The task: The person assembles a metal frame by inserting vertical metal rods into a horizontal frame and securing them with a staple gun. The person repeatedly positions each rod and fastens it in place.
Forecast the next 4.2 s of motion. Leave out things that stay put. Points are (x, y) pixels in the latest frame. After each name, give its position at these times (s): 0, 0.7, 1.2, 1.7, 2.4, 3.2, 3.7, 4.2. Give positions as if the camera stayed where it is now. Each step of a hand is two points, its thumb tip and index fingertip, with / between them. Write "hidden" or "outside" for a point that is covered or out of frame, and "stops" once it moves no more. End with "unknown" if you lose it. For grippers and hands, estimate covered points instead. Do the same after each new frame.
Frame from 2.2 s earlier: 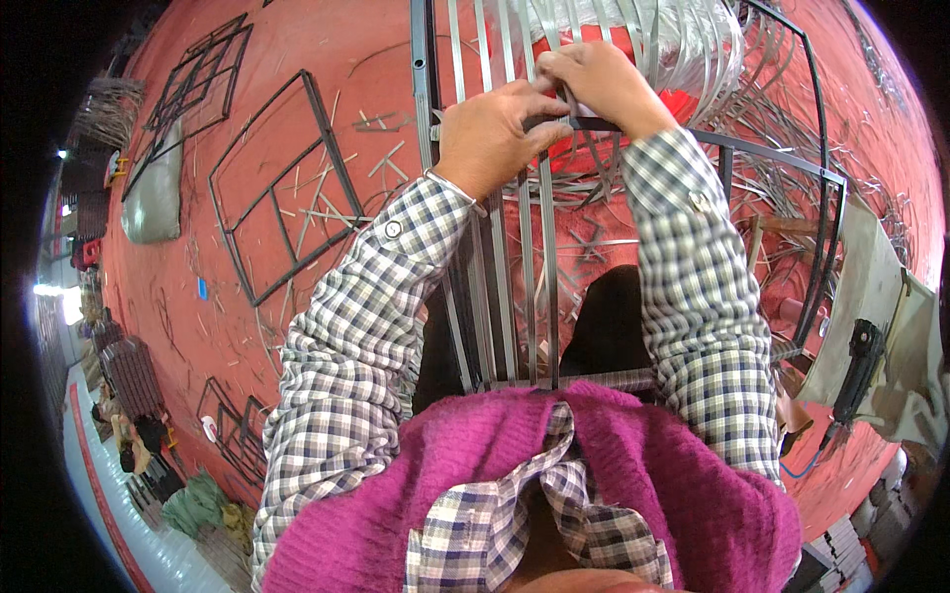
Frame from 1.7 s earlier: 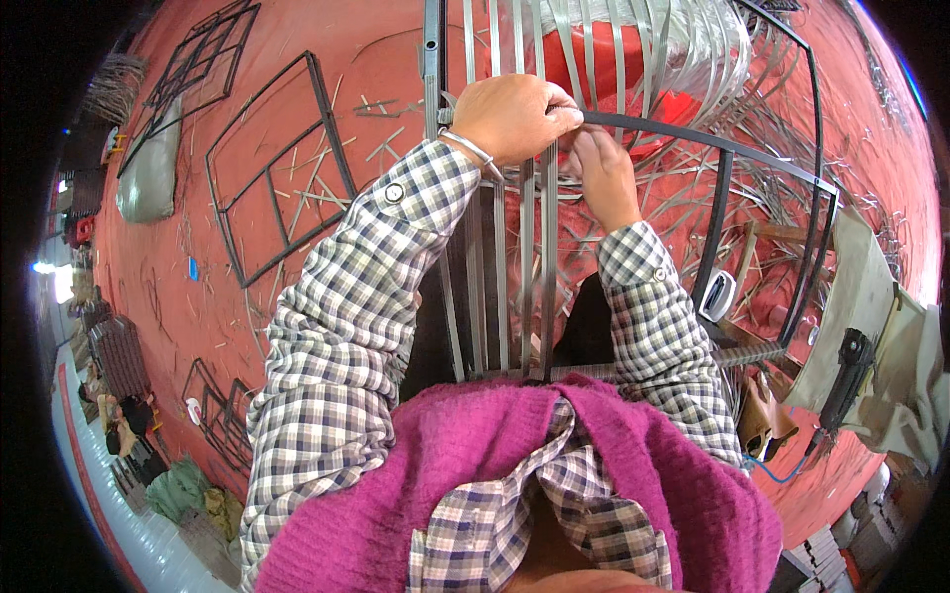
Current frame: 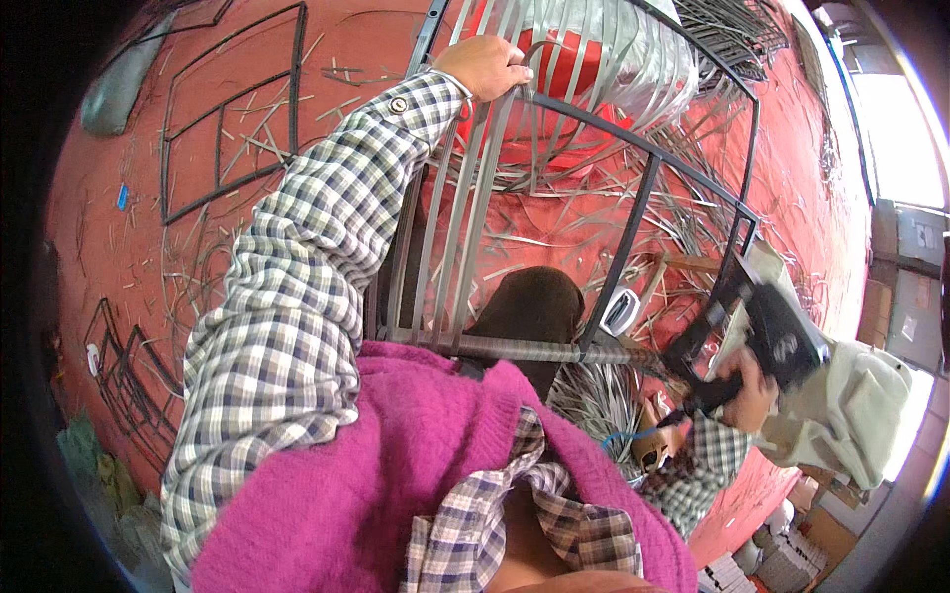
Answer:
black metal frame with gray strips: (586, 116) (569, 116) (571, 117) (567, 114) (622, 149) (637, 284) (644, 355) (617, 337)
black pneumatic staple gun: (757, 338) (633, 159) (638, 163) (634, 153) (758, 358) (757, 403) stops
flat gray weaving strip: (484, 193) (536, 211) (533, 216) (525, 215) (472, 210) (452, 328) stops
left hand: (527, 74)/(509, 80) (565, 88)/(543, 93) (566, 86)/(546, 92) (564, 83)/(543, 89) (559, 113)/(488, 113) (679, 239)/(660, 174) unknown
right hand: (730, 369)/(735, 349) (623, 192)/(627, 207) (627, 193)/(629, 205) (618, 194)/(621, 201) (740, 378)/(761, 378) (651, 301)/(665, 286) (762, 256)/(761, 204) unknown

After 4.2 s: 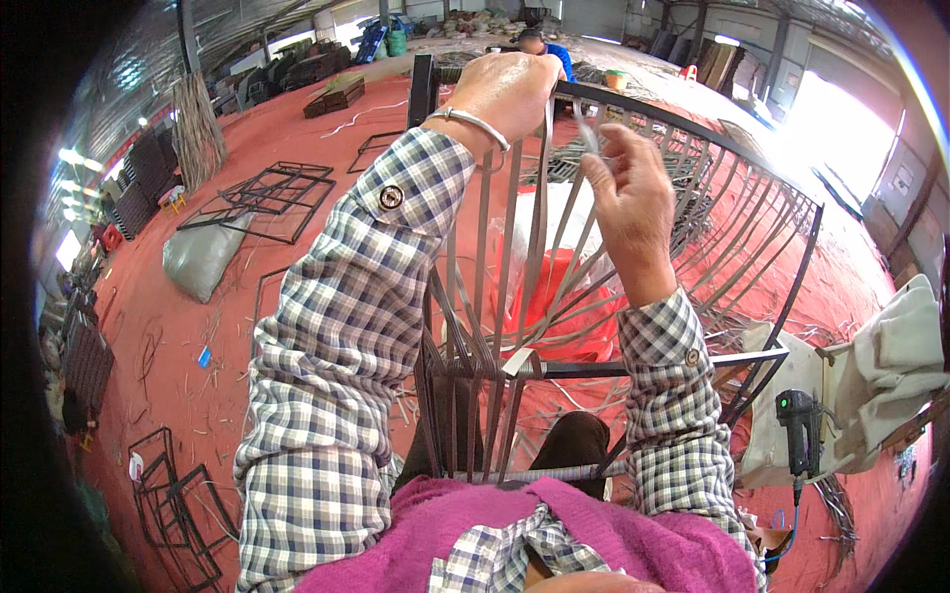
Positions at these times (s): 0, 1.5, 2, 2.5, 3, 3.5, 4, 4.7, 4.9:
black metal frame with gray strips: (586, 369) (569, 380) (558, 380) (570, 380) (566, 378) (569, 360) (583, 364) (569, 370) (571, 369)
thin gray wrapping strip: (585, 130) hidden (636, 118) (566, 84) (559, 73) (663, 179) (681, 140) stops
left hand: (539, 92)/(550, 73) (556, 101)/(544, 83) (547, 100)/(536, 78) (555, 102)/(546, 86) (552, 100)/(553, 77) (526, 105)/(525, 86) (571, 99)/(557, 96) stops
right hand: (578, 159)/(590, 139) (709, 79)/(718, 72) (536, 146)/(547, 128) (588, 57)/(559, 77) (546, 40)/(564, 70) (848, 414)/(838, 418) (639, 168)/(634, 150) (568, 166)/(575, 140) (561, 157)/(570, 140)

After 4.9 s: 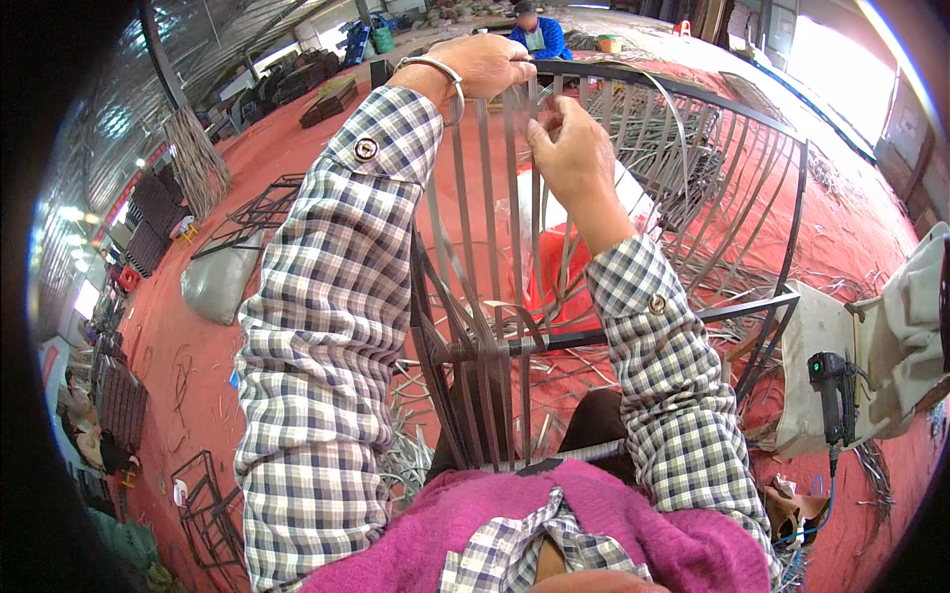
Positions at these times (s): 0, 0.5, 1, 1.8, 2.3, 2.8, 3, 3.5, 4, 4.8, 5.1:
black metal frame with gray strips: (579, 339) (576, 339) (576, 343) (549, 359) (561, 365) (592, 376) (583, 371) (581, 341) (596, 341) (616, 326) (601, 319)
thin gray wrapping strip: (661, 89) (662, 88) (660, 91) (527, 94) (522, 100) (559, 6) (536, 7) (644, 140) (704, 121) hidden hidden
flat gray weaving strip: hidden hidden hidden hidden hidden hidden hidden hidden (529, 215) (518, 248) (558, 376)
left hand: (536, 69)/(520, 67) (532, 70)/(518, 66) (540, 69)/(531, 68) (543, 64)/(519, 65) (505, 74)/(510, 41) (549, 55)/(531, 31) (546, 52)/(540, 25) (500, 74)/(495, 56) (528, 73)/(517, 62) (508, 141)/(490, 125) (503, 186)/(485, 169)
right hand: (536, 126)/(543, 108) (558, 101)/(546, 88) (524, 130)/(532, 125) (541, 73)/(506, 86) (594, 122)/(577, 180) outside outside (828, 388)/(825, 385) (527, 322)/(519, 305) (541, 305)/(534, 309) (563, 453)/(558, 463)

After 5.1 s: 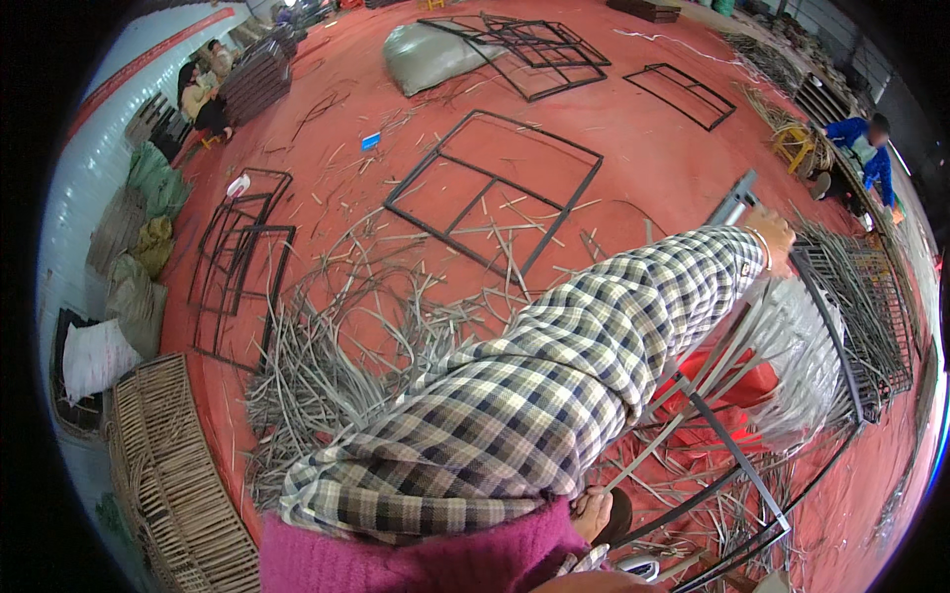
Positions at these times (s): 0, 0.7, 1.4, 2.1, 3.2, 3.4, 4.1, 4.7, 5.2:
black metal frame with gray strips: (720, 430) (725, 409) (725, 409) (588, 529) (734, 400) (727, 402) (717, 403) (712, 407) (713, 411)
flat gray weaving strip: (661, 437) (571, 481) (626, 419) (610, 439) (639, 413) (607, 448) (621, 432) (631, 430) (621, 441)
left hand: (782, 278)/(782, 247) (596, 457)/(596, 453) (572, 472)/(589, 468) (532, 480)/(555, 490) (536, 487)/(542, 494) (647, 419)/(652, 426) (712, 360)/(698, 352) (708, 368)/(694, 363) (708, 375)/(711, 360)
right hand: (601, 489)/(588, 490) (562, 541)/(548, 535) (548, 485)/(538, 479) (510, 498)/(517, 497) (569, 499)/(570, 501) (544, 509)/(546, 505) (533, 510)/(538, 499) (661, 427)/(670, 410) (669, 385)/(664, 376)

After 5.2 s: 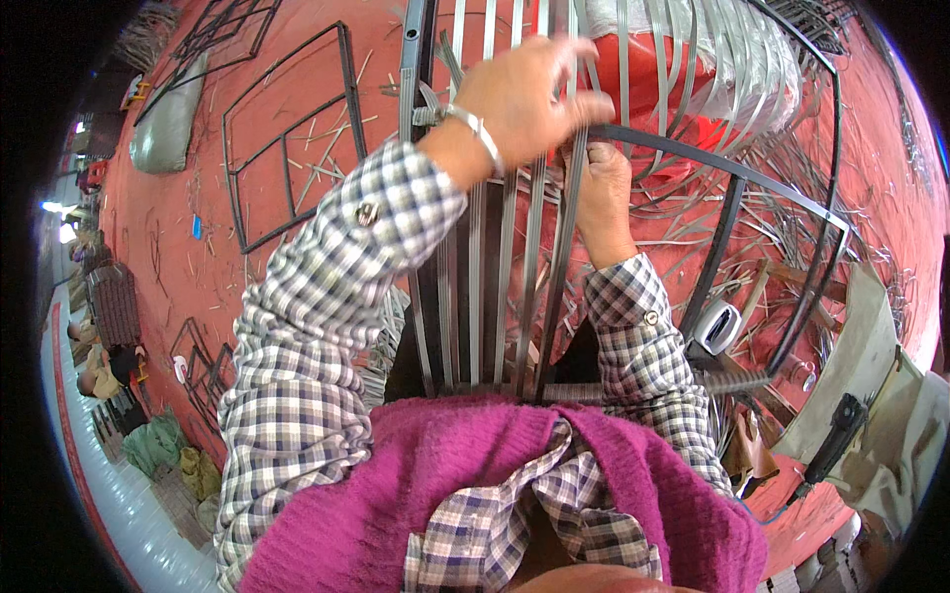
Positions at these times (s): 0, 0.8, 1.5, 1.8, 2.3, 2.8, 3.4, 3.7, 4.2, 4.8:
black metal frame with gray strips: (646, 141) (651, 147) (656, 148) (653, 146) (645, 140) (653, 142) (645, 130) (633, 124) (604, 114) (628, 119)
black pneumatic staple gun: (837, 436) (837, 436) (837, 436) (837, 436) (837, 436) (837, 436) (837, 436) (837, 436) (845, 396) (836, 380)
flat gray weaving strip: (563, 259) (563, 264) (560, 271) (559, 264) (558, 265) (559, 262) (555, 260) (542, 252) (524, 249) (545, 247)
left hand: (594, 102)/(582, 80) (587, 134)/(573, 117) (603, 136)/(594, 123) (594, 139)/(586, 120) (611, 140)/(606, 118) (600, 120)/(597, 107) (596, 92)/(576, 90) (574, 80)/(550, 92) (548, 80)/(528, 87) (569, 79)/(545, 88)
right hand: (569, 144)/(553, 140) (648, 159)/(617, 201) (609, 166)/(597, 167) (625, 185)/(599, 205) (666, 65)/(644, 77) (612, 184)/(602, 193) (691, 105)/(679, 85) (853, 366)/(869, 366) (838, 412)/(855, 412) (819, 399)/(819, 394)

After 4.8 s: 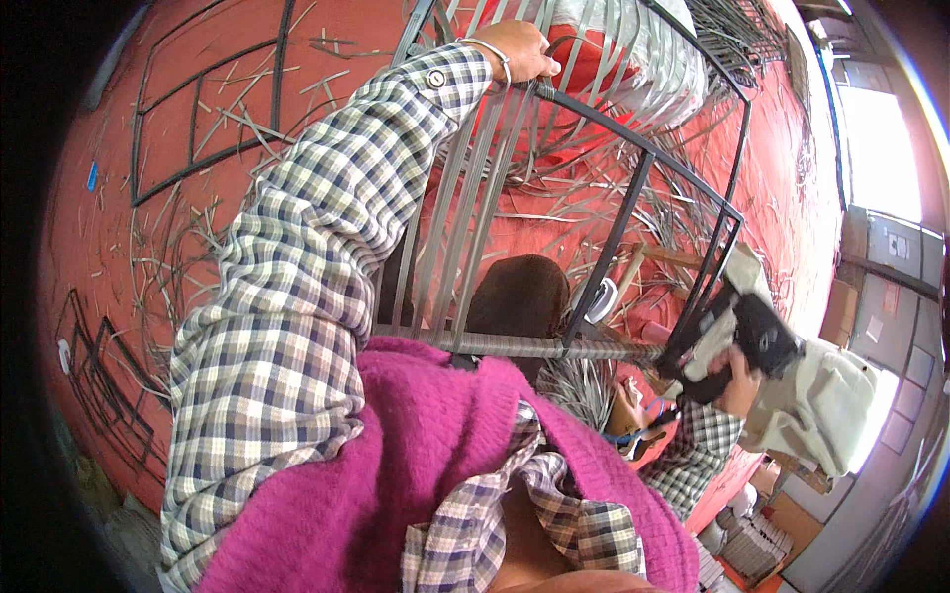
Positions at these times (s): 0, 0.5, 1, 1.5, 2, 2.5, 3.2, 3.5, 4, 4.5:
black metal frame with gray strips: (594, 114) (567, 105) (570, 105) (568, 109) (604, 120) (604, 120) (571, 108) (573, 113) (689, 235) (642, 314)
black pneumatic staple gun: (742, 341) (659, 147) (652, 146) (649, 149) (765, 311) (730, 344) (738, 377) stops
flat gray weaving strip: (490, 215) (508, 219) (515, 223) (515, 227) (507, 212) (468, 227) (445, 245) (426, 239) stops
left hand: (556, 68)/(526, 68) (578, 73)/(547, 70) (579, 76)/(561, 72) (571, 77)/(555, 76) (570, 46)/(558, 43) (536, 88)/(527, 107) (540, 106)/(542, 117) (484, 87)/(493, 80) unknown
right hand: (725, 357)/(724, 354) (638, 194)/(639, 195) (638, 198)/(634, 206) (627, 191)/(634, 212) (745, 315)/(745, 317) (717, 359)/(739, 358) (597, 128)/(592, 109) (597, 129)/(591, 116) (624, 201)/(637, 184) (801, 74)/(787, 60)

